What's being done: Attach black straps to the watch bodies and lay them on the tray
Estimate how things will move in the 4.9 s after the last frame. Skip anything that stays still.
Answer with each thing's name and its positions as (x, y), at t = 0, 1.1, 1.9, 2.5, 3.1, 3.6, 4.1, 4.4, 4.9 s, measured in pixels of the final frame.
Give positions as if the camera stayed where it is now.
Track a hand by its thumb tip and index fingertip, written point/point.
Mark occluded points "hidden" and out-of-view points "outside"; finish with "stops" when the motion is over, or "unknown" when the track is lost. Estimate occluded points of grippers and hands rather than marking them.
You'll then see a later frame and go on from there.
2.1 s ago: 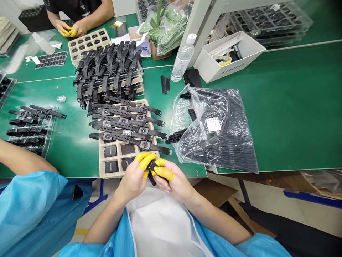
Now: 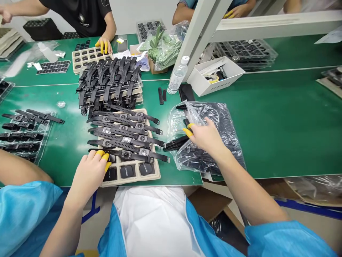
black smartwatch: (110, 157) (138, 166) (149, 171) (146, 172) (117, 162) (148, 176) (149, 177) (149, 177) (136, 172)
black watch straps: (179, 142) (179, 158) (165, 192) (164, 192) (138, 178) (148, 188) (149, 184) (149, 182) (150, 179)
left hand: (105, 163)/(107, 163) (139, 169)/(144, 159) (147, 177)/(156, 162) (145, 179)/(151, 164) (124, 161)/(122, 151) (140, 179)/(154, 167) (146, 184)/(156, 166) (147, 184)/(156, 168) (128, 178)/(135, 164)
right hand: (186, 130)/(190, 130) (176, 160)/(173, 157) (155, 171)/(152, 176) (153, 175)/(150, 179) (154, 176)/(156, 177) (150, 179)/(150, 184) (152, 178)/(152, 183) (149, 177)/(150, 182) (145, 185)/(143, 182)

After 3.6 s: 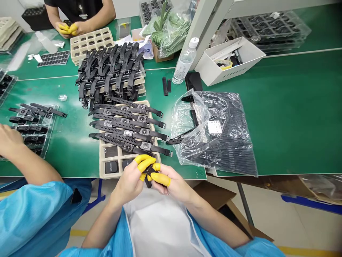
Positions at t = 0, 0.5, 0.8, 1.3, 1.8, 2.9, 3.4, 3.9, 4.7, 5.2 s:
black smartwatch: (149, 171) (149, 171) (149, 171) (138, 165) (107, 151) (111, 151) stops
black smartwatch: hidden hidden hidden hidden hidden (148, 162) (136, 166) (148, 173) stops
black watch straps: (149, 181) (150, 178) (150, 176) (151, 173) (122, 154) hidden hidden hidden hidden hidden
black watch straps: hidden hidden hidden hidden hidden (180, 139) (200, 149) (157, 183) (157, 182) (159, 184)
left hand: (141, 172)/(155, 161) (147, 178)/(157, 161) (148, 177)/(157, 162) (129, 172)/(136, 158) (91, 154)/(99, 154) (144, 165)/(145, 168) (139, 168)/(141, 161) (143, 174)/(156, 164) (147, 178)/(155, 163) (139, 176)/(152, 164)
right hand: (151, 173)/(151, 178) (152, 172)/(153, 177) (150, 171)/(151, 176) (145, 178)/(144, 175) (129, 159)/(129, 156) (185, 130)/(195, 131) (215, 133)/(198, 139) (152, 180)/(151, 183) (152, 172)/(152, 179) (154, 170)/(153, 174)

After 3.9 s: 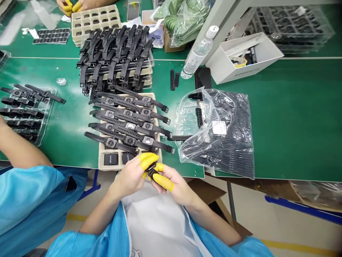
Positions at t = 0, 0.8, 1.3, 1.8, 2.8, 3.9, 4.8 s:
black smartwatch: (150, 168) (150, 168) (149, 166) (148, 167) (107, 153) (150, 170) (140, 168)
black watch straps: (159, 178) (158, 177) (161, 180) (162, 182) (129, 165) (158, 179) (156, 173)
left hand: (144, 168)/(159, 159) (148, 172)/(157, 158) (140, 170)/(155, 159) (145, 172)/(155, 159) (116, 154)/(113, 149) (140, 171)/(154, 157) (132, 171)/(143, 158)
right hand: (154, 175)/(152, 178) (155, 167)/(153, 173) (156, 165)/(154, 169) (155, 165)/(152, 171) (151, 174)/(151, 176) (153, 171)/(154, 177) (156, 181)/(155, 179)

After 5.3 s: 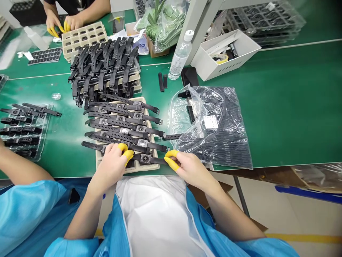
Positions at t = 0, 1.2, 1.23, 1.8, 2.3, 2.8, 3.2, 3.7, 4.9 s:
black smartwatch: hidden (124, 165) (124, 165) (144, 167) (143, 170) stops
black watch straps: hidden (194, 118) (201, 121) (153, 178) (153, 180) (157, 181) stops
left hand: (127, 156)/(133, 155) (120, 168)/(122, 166) (120, 168)/(122, 164) (140, 172)/(150, 159) (140, 174)/(150, 163) (140, 173)/(149, 160) (142, 177)/(152, 162) stops
right hand: (169, 159)/(165, 159) (195, 121)/(202, 118) (199, 122)/(205, 120) (148, 176)/(146, 178) (147, 177)/(147, 182) (148, 170)/(147, 176) (150, 168)/(150, 176) (150, 168)/(149, 176) (147, 169)/(148, 177)

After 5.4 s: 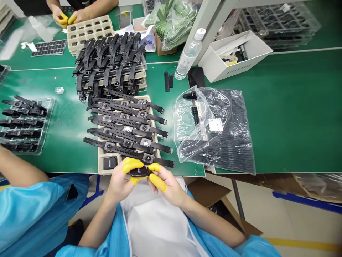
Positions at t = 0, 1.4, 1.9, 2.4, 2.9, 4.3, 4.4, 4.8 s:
black smartwatch: (139, 171) (145, 175) (141, 178) (127, 165) (128, 161) stops
black smartwatch: (110, 163) (110, 163) (110, 163) (111, 164) (111, 164) (141, 172) stops
black watch straps: (152, 173) (153, 183) (153, 180) (141, 166) (145, 165) hidden hidden hidden
black watch straps: hidden (194, 117) (194, 117) (194, 117) (194, 113) (145, 181) (146, 180) (150, 186)
left hand: (143, 175)/(143, 166) (142, 181)/(151, 165) (138, 185)/(147, 167) (105, 164)/(114, 162) (103, 173)/(107, 169) (139, 177)/(148, 164) (139, 176)/(148, 164) (140, 175)/(147, 161)
right hand: (151, 176)/(147, 177) (146, 175)/(146, 180) (142, 185)/(143, 182) (147, 169)/(146, 169) (186, 119)/(191, 112) (146, 178)/(145, 184) (146, 176)/(146, 183) (148, 173)/(148, 179)

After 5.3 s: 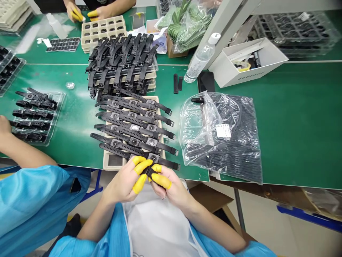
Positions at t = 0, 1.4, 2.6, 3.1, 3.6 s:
black smartwatch: (148, 171) (147, 175) (143, 177) (115, 162) (116, 161)
black watch straps: (158, 180) (154, 185) (148, 184) (129, 171) (124, 166)
left hand: (143, 177)/(153, 162) (144, 183)/(154, 165) (142, 186)/(152, 172) (93, 167)/(106, 161) (95, 158)/(94, 160)
right hand: (152, 172)/(150, 179) (151, 176)/(149, 181) (144, 178)/(145, 185) (141, 171)/(142, 172) (139, 168)/(138, 166)

